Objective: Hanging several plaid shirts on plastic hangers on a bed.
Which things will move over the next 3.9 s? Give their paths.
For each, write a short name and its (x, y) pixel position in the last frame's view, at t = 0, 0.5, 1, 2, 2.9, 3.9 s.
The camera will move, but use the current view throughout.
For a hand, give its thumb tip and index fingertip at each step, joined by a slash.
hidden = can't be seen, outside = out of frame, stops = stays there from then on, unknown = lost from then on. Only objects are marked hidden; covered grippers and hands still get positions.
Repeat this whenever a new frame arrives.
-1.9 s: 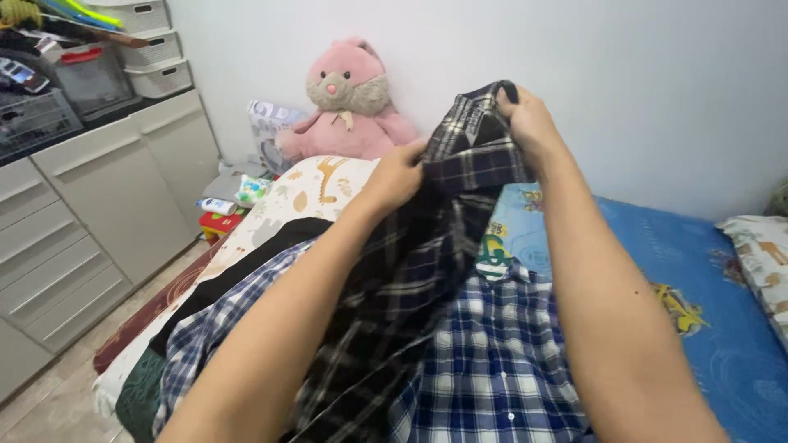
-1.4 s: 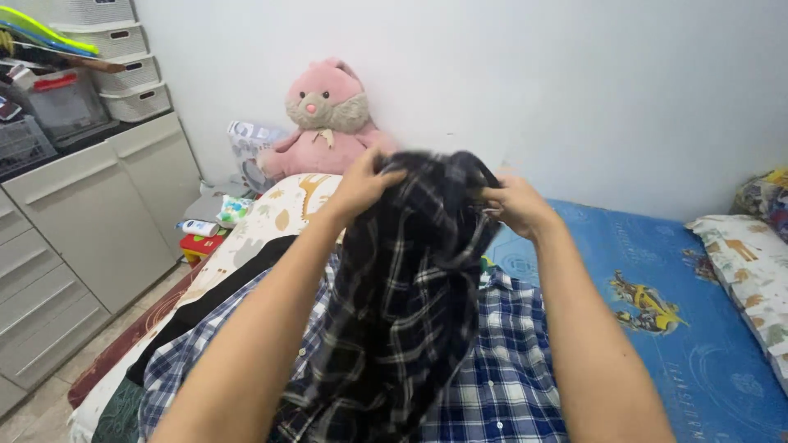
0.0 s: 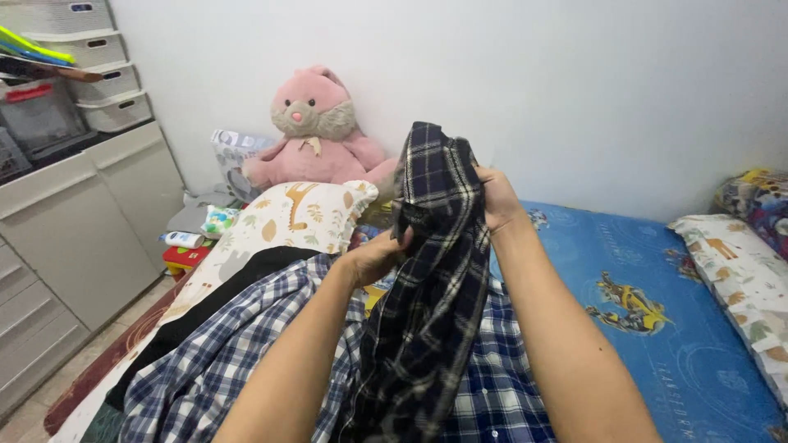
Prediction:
dark navy plaid shirt: (425, 295) (406, 313) (392, 336) (395, 387) (384, 399) (386, 395)
left hand: (415, 240)/(413, 222) (403, 213)/(404, 208) (399, 229)/(396, 218) (411, 266)/(406, 263) (401, 260)/(397, 261) (395, 272)/(393, 268)
right hand: (465, 168)/(447, 162) (463, 206)/(472, 197) (425, 228)/(425, 225) (414, 268)/(411, 272) (408, 268)/(419, 258) (404, 270)/(425, 263)

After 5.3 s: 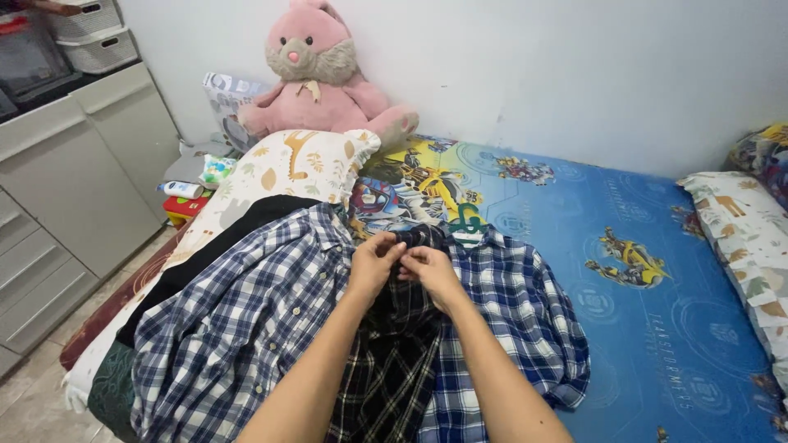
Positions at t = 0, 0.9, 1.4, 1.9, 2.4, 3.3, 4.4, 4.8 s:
dark navy plaid shirt: (396, 351) (391, 365) (394, 341) (390, 332) (391, 337) (377, 310) (358, 301) (366, 287)
blue and white plaid shirt on a hanger: (511, 326) (511, 326) (511, 326) (511, 326) (511, 326) (511, 326) (491, 300) (511, 304)
left hand: (403, 246)/(398, 243) (407, 230)/(404, 223) (422, 225)/(413, 211) (398, 222)/(398, 209) (396, 235)/(397, 223) (316, 182)/(309, 184) (288, 214)/(279, 204) (301, 174)/(284, 174)
right hand: (404, 256)/(400, 257) (402, 236)/(419, 217) (432, 213)/(431, 198) (441, 218)/(436, 208) (418, 232)/(417, 220) (456, 229)/(456, 216) (524, 293)/(526, 297) (474, 289)/(473, 279)

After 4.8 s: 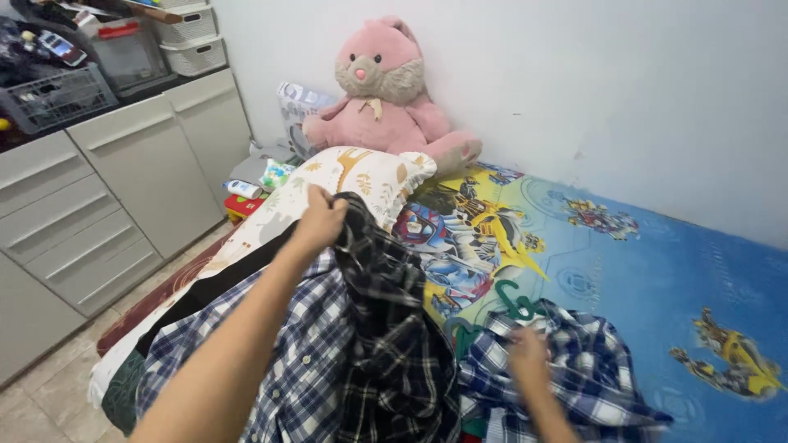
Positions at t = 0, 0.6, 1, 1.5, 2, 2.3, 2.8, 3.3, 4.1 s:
dark navy plaid shirt: (392, 332) (390, 320) (398, 322) (407, 342) (406, 345) (396, 338) (397, 329) (408, 356) (406, 377)
blue and white plaid shirt on a hanger: (560, 375) (552, 353) (571, 358) (569, 379) (617, 410) outside stops
green plastic hanger: hidden hidden hidden hidden hidden (483, 367) (542, 254) (511, 236) (554, 242)
left hand: (342, 201)/(325, 199) (358, 210)/(342, 204) (367, 212)/(351, 205) (359, 218)/(346, 206) (359, 216)/(351, 205) (358, 221)/(352, 209) (359, 207)/(358, 192) (411, 190)/(418, 179) (388, 220)/(423, 191)
right hand: (518, 351)/(517, 338) (459, 363)/(468, 363) (486, 366)/(497, 364) (574, 318)/(583, 311) (568, 411)/(577, 395) (492, 395)/(505, 385) (580, 278)/(583, 285) (563, 226)/(559, 220) (621, 229)/(616, 222)

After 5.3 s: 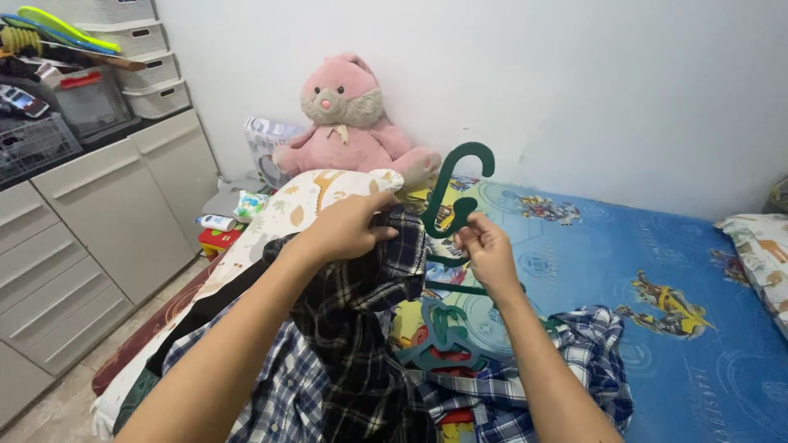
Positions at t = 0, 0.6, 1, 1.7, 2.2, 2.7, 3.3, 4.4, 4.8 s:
dark navy plaid shirt: (357, 326) (350, 315) (369, 321) (406, 321) (404, 331) (406, 328) (436, 319) (417, 329) (416, 324)
green plastic hanger: (441, 252) (414, 192) (398, 191) (424, 206) (433, 240) (483, 233) (504, 225) (415, 228) (408, 217)
left hand: (393, 233)/(394, 204) (357, 186)/(363, 162) (338, 187)/(346, 162) (366, 206)/(369, 176) (366, 217)/(365, 189) (329, 236)/(327, 224) (356, 202)/(363, 206) (358, 221)/(354, 197) (352, 216)/(348, 193)
right hand: (463, 225)/(465, 222) (380, 275)/(377, 282) (438, 245)/(434, 231) (571, 180)/(470, 204) (478, 242)/(458, 240) (537, 236)/(520, 239) (553, 217)/(545, 231) (510, 234)/(520, 210) (535, 233)/(531, 224)

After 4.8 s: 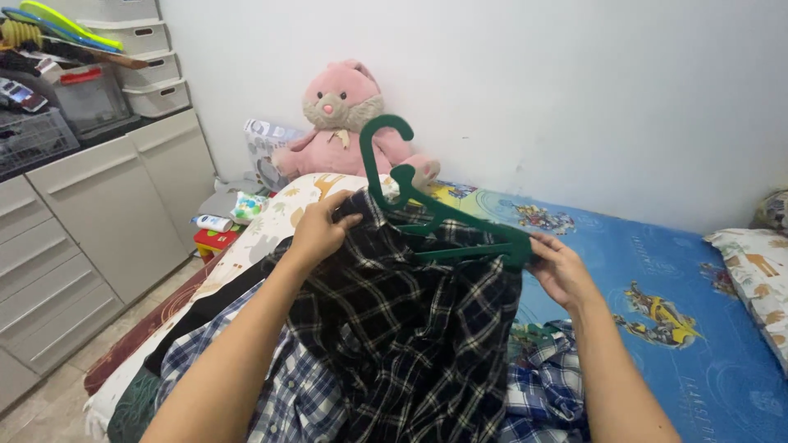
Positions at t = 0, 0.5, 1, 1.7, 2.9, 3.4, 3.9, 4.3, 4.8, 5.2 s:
dark navy plaid shirt: (419, 326) (401, 329) (414, 341) (420, 335) (422, 320) (403, 339) (367, 383) (374, 402) (372, 401) (359, 386)
green plastic hanger: (412, 221) (392, 201) (405, 231) (409, 230) (428, 210) (406, 234) (356, 283) (343, 277) stops
left hand: (360, 219)/(356, 197) (349, 214)/(346, 193) (354, 229)/(353, 206) (366, 233)/(365, 206) (406, 249)/(378, 243) (395, 274)/(383, 258) (352, 339)/(348, 327) (351, 338)/(351, 332) (354, 336)/(351, 330) (339, 318)/(339, 324)
right hand: (534, 241)/(530, 232) (522, 265)/(517, 250) (521, 235)/(512, 237) (495, 234)/(500, 225) (466, 221)/(471, 225) (430, 253)/(431, 261) (375, 306)/(391, 290) (360, 347)/(373, 333) (363, 334)/(366, 331) (348, 317)/(355, 317)

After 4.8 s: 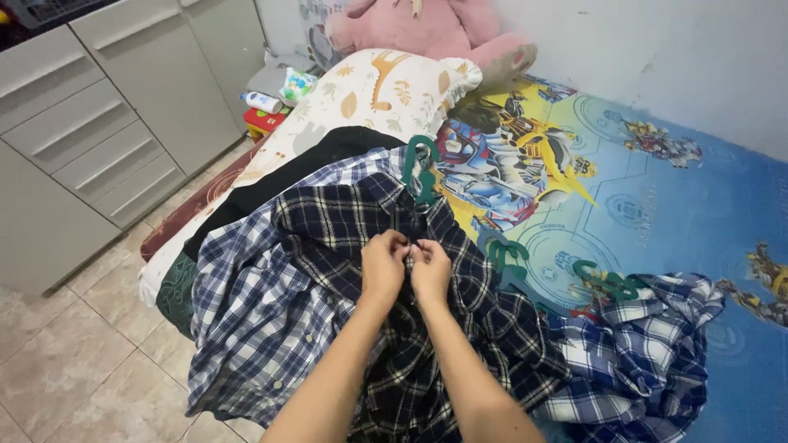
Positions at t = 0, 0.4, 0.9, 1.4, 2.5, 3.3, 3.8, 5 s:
dark navy plaid shirt: (416, 314) (403, 296) (404, 291) (404, 289) (403, 297) (399, 297) (400, 303) (405, 290)
left hand: (405, 248)/(402, 241) (390, 226)/(389, 232) (390, 214)/(388, 214) (394, 215)/(390, 214) (391, 220)/(387, 219) (392, 222)/(389, 220) (390, 223)/(385, 221) (400, 194)/(392, 187)
right hand: (413, 245)/(417, 242) (398, 225)/(406, 226) (403, 226)/(408, 217) (406, 222)/(407, 210) (404, 231)/(412, 218) (396, 225)/(407, 211) (402, 224)/(403, 211) (413, 199)/(420, 191)

